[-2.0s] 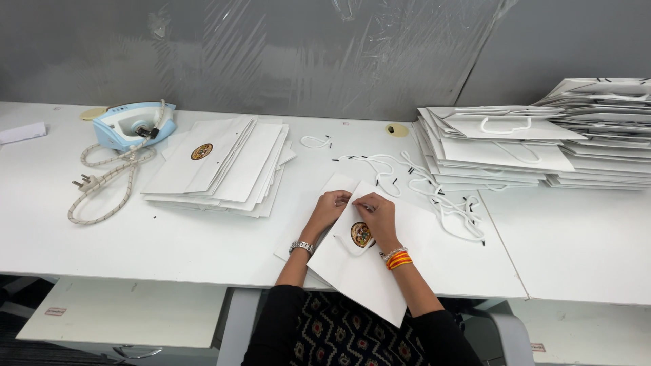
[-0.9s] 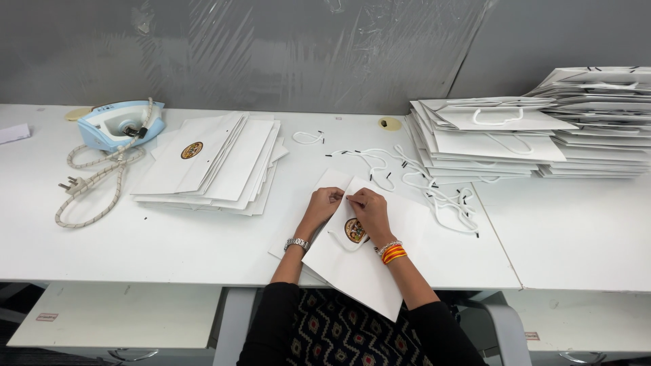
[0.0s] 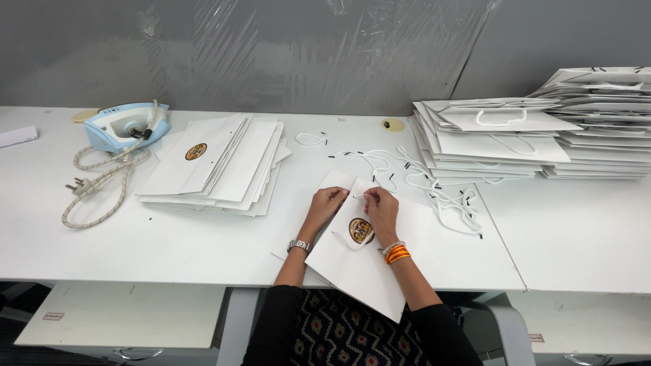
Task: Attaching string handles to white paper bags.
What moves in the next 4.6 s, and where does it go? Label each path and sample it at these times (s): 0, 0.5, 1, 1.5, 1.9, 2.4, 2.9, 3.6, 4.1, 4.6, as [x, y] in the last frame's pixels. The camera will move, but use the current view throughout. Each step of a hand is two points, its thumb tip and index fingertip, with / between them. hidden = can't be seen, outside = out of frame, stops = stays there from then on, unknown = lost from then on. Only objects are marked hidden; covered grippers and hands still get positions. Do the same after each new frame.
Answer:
white paper bag with round logo: [360, 247] [360, 246] [360, 248] [360, 249] [359, 251] [342, 244] [341, 259] [331, 265] stops
white string handle with black tips: [358, 244] [370, 215] [377, 212] [377, 212] [377, 217] [371, 215] [360, 276] [353, 287] stops
white string handle with black tips: hidden hidden hidden [401, 181] [400, 184] [410, 187] [419, 193] [413, 198] stops
left hand: [346, 192]/[348, 194] [345, 192]/[347, 195] [345, 194]/[347, 196] [345, 194]/[347, 196] [349, 201]/[347, 203] [342, 213]/[353, 188] [343, 241]/[349, 232] [325, 257]/[318, 222] [327, 254]/[325, 235] [328, 254]/[325, 232]
right hand: [367, 195]/[366, 195] [383, 187]/[381, 189] [390, 182]/[394, 170] [400, 178]/[398, 175] [401, 183]/[397, 177] [418, 184]/[416, 174] [430, 184]/[427, 178] [422, 187]/[419, 182] stops

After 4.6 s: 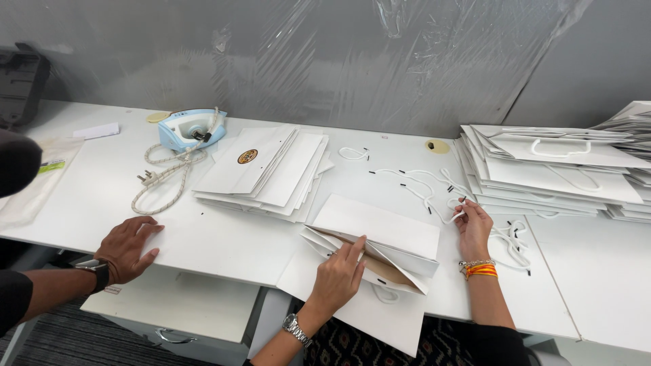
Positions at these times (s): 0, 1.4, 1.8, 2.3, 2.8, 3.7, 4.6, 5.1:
white string handle with black tips: [386, 297] [384, 299] [362, 309] [353, 311] stops
white string handle with black tips: [456, 216] [404, 210] [395, 239] [390, 240] [390, 240] [396, 236] [395, 220] [430, 230]
white string handle with black tips: [404, 176] [405, 186] [401, 196] stops
left hand: [364, 260]/[362, 237] [358, 254]/[352, 270] [352, 260]/[348, 255] [327, 244]/[327, 244] [324, 241]/[327, 245] [328, 240]/[333, 251] [356, 271]/[349, 258] [353, 273]/[356, 264]
right hand: [465, 205]/[462, 200] [375, 227]/[371, 227] [354, 256]/[359, 254] [338, 242]/[336, 238] [342, 241]/[329, 230] [350, 233]/[345, 228] [426, 215]/[425, 209] [507, 230]/[510, 228]

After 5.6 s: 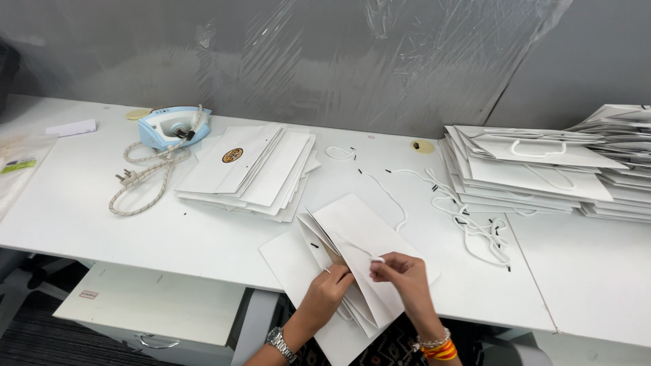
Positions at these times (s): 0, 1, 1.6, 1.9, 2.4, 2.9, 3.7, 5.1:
white paper bag with round logo: [351, 272] [350, 273] [350, 273] [350, 274] [346, 274] [351, 274] [354, 276] [517, 157]
white string handle with black tips: [344, 314] [343, 314] [343, 314] [346, 313] [346, 314] [360, 295] [379, 268] hidden
white string handle with black tips: [371, 255] [364, 259] [370, 259] [383, 255] [423, 253] [448, 247] [350, 232] [542, 176]
left hand: [345, 282]/[353, 272] [357, 289]/[354, 277] [353, 289]/[349, 290] [359, 291]/[351, 291] [355, 288]/[351, 293] [361, 294]/[358, 287] [362, 297]/[366, 265] [345, 286]/[347, 262]
right hand: [376, 264]/[373, 263] [358, 276]/[358, 271] [374, 263]/[366, 265] [391, 256]/[380, 257] [437, 250]/[431, 250] [458, 253]/[448, 241] [444, 262]/[448, 254] [511, 183]/[513, 182]

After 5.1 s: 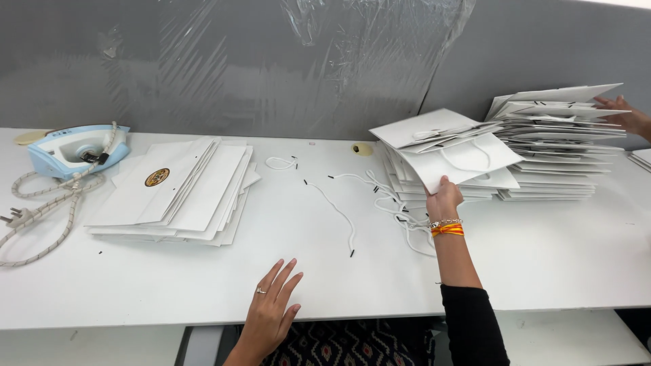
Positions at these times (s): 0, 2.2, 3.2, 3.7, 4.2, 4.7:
white paper bag with round logo: [448, 153] [471, 155] stops
white paper bag with round logo: [153, 184] [153, 184] [158, 182] [207, 189] [297, 294] [328, 299]
white string handle with black tips: [339, 211] [338, 214] [344, 224] [346, 225] [402, 250] [399, 246]
left hand: [299, 301]/[300, 275] outside [178, 191]/[171, 200] [178, 187]/[179, 182] [259, 250]/[259, 247] [296, 244]/[283, 234]
right hand: [445, 176]/[447, 175] [361, 253]/[360, 244] [381, 260]/[373, 250] [384, 251]/[378, 250] [440, 223]/[429, 221] [373, 226]/[370, 216]

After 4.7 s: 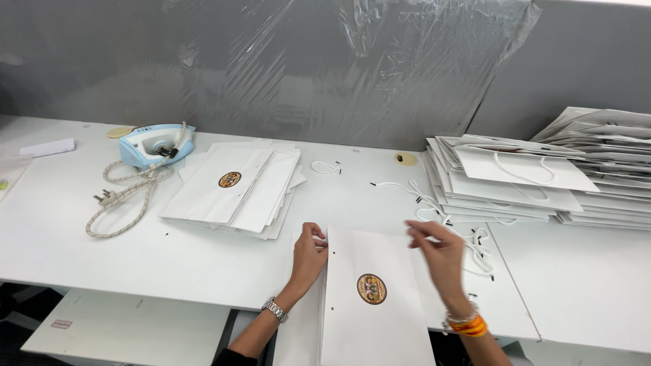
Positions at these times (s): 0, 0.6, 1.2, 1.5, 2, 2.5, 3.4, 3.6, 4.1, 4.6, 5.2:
white paper bag with round logo: [361, 300] [365, 304] [365, 305] [366, 303] [367, 302] [366, 304] [366, 298] [366, 301] [366, 301] [364, 302] [365, 282]
white string handle with black tips: [437, 249] [410, 282] [400, 285] [400, 284] [403, 281] [407, 283] [413, 291] [419, 296] [360, 254] stops
left hand: [333, 244]/[321, 233] [338, 255]/[335, 252] [339, 258]/[342, 257] [341, 260]/[337, 264] [340, 252]/[343, 256] [340, 260]/[341, 259] [342, 279]/[335, 256] [341, 280]/[334, 257] [342, 280]/[334, 258] [338, 281]/[334, 263] [343, 279]/[344, 279]
right hand: [411, 234]/[408, 223] [352, 257]/[349, 253] [348, 258]/[347, 253] [353, 253]/[353, 249] [365, 246]/[363, 243] [370, 246]/[371, 245] [503, 331]/[512, 336] [513, 339]/[520, 343] [460, 316]/[462, 314] [370, 359]/[365, 317] [353, 363]/[358, 286]

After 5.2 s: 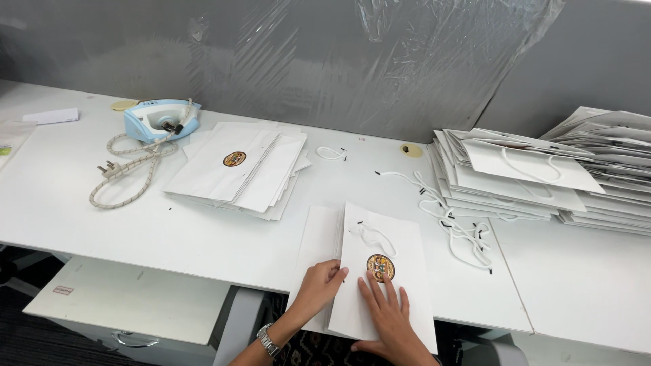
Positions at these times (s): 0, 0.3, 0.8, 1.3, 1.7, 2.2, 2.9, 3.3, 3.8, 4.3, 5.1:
white paper bag with round logo: [369, 277] [374, 272] [377, 270] [376, 269] [384, 272] stops
white string handle with black tips: [376, 240] [376, 240] [371, 226] [382, 225] [387, 239] [403, 250] [402, 251] [399, 251] [393, 254] [391, 254] [409, 268]
left hand: [346, 272]/[347, 272] [348, 276]/[352, 262] [345, 270]/[356, 261] [350, 276]/[358, 262] [351, 276]/[356, 262] [350, 273]/[353, 277] [348, 276]/[347, 280] [348, 278]/[352, 279] [350, 269]/[357, 270] stops
right hand: [352, 355]/[361, 279] [367, 318]/[368, 269] [369, 219]/[368, 214] [379, 221]/[377, 219] [357, 276]/[356, 269] [365, 276]/[363, 272] [362, 276]/[363, 268] [361, 276]/[361, 270] [377, 267]/[375, 264] [386, 263]/[379, 264] [491, 281]/[494, 276]

